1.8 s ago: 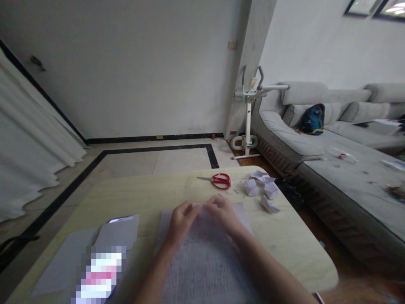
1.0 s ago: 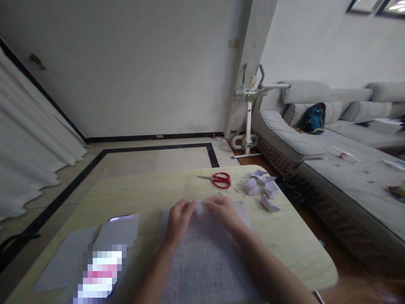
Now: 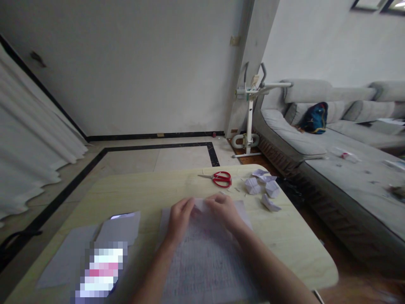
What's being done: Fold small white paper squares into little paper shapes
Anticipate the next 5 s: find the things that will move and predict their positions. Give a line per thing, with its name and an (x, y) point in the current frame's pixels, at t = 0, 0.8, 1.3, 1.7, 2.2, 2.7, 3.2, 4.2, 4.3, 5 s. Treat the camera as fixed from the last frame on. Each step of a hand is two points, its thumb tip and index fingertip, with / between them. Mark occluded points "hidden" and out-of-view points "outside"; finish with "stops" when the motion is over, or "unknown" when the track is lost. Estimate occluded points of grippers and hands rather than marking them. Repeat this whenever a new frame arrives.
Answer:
left hand: (195, 199)/(198, 210) (200, 203)/(201, 207) (205, 206)/(206, 208) (202, 207)/(201, 213) (201, 204)/(203, 208) (201, 205)/(202, 210) (199, 202)/(202, 206) (199, 207)/(200, 197) (198, 204)/(199, 199) (200, 203)/(203, 200)
right hand: (206, 201)/(206, 207) (205, 202)/(204, 206) (209, 196)/(211, 203) (205, 201)/(211, 210) (208, 197)/(208, 208) (210, 195)/(207, 208) (207, 197)/(206, 210) (202, 207)/(198, 200) (203, 207)/(198, 200) (202, 205)/(202, 203)

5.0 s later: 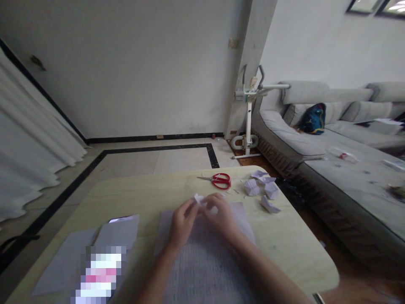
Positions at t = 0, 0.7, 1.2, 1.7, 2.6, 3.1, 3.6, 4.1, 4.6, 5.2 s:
right hand: (202, 207)/(202, 205) (199, 208)/(201, 205) (198, 208)/(200, 198) (203, 207)/(203, 197) (206, 209)/(206, 204) (207, 206)/(207, 203) (208, 205)/(204, 203) (204, 204)/(206, 197) (204, 203)/(202, 201) (206, 201)/(205, 201)

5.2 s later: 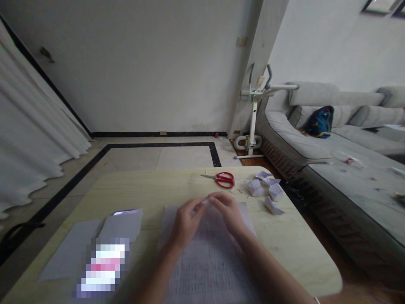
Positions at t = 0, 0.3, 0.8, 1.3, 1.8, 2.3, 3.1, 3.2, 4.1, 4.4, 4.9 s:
left hand: (206, 206)/(207, 199) (206, 206)/(208, 200) (205, 205)/(207, 200) (205, 204)/(207, 201) (205, 204)/(207, 201) (205, 204)/(208, 202) (199, 198)/(201, 200) (201, 201)/(203, 201) (205, 204)/(208, 203) (196, 197)/(198, 201) (204, 203)/(205, 204)
right hand: (210, 199)/(208, 199) (209, 200)/(208, 200) (210, 199)/(209, 200) (211, 198)/(210, 200) (208, 200)/(207, 200) (209, 200)/(209, 203) (206, 205)/(208, 193) (205, 206)/(207, 194) (207, 207)/(204, 202) (206, 206)/(207, 198) (208, 203)/(207, 204)

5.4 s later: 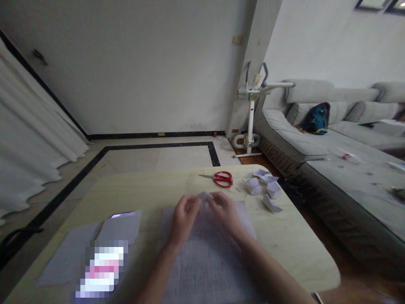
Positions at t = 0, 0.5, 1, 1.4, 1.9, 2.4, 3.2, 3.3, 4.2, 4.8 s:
small white paper square: (204, 198) (203, 202) (204, 204) (205, 203) (205, 207) (205, 206) (203, 200) stops
left hand: (200, 200)/(198, 200) (200, 202)/(199, 197) (202, 202)/(204, 203) (202, 203)/(206, 208) (204, 205)/(208, 212) (203, 205)/(205, 208) (200, 200)/(200, 206) (195, 197)/(199, 210) (204, 204)/(203, 208) (204, 204)/(203, 214)
right hand: (209, 199)/(206, 200) (212, 204)/(205, 194) (208, 204)/(204, 197) (206, 202)/(205, 204) (207, 202)/(208, 205) (206, 202)/(206, 205) (207, 199)/(209, 209) (208, 199)/(209, 208) (208, 199)/(208, 205) (208, 197)/(208, 203)

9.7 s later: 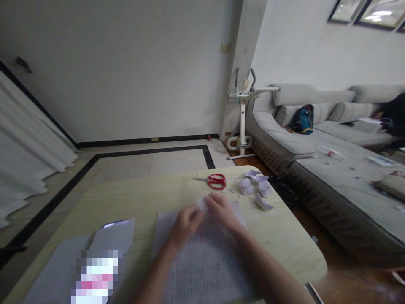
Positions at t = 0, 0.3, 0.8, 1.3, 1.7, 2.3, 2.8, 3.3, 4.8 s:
small white paper square: (202, 204) (201, 204) (200, 208) (199, 205) (195, 201) (195, 202) (200, 202) (201, 201) (198, 203)
left hand: (205, 211)/(200, 222) (201, 210)/(198, 221) (198, 205)/(197, 214) (197, 203)/(197, 210) (193, 200)/(195, 203) (195, 201)/(197, 207) (197, 203)/(198, 202) stops
right hand: (206, 198)/(208, 207) (205, 198)/(206, 206) (202, 202)/(204, 208) (200, 202)/(206, 211) (201, 205)/(201, 198) (200, 205)/(200, 206) (203, 200)/(202, 203) (202, 201)/(200, 200) (200, 204)/(202, 208)

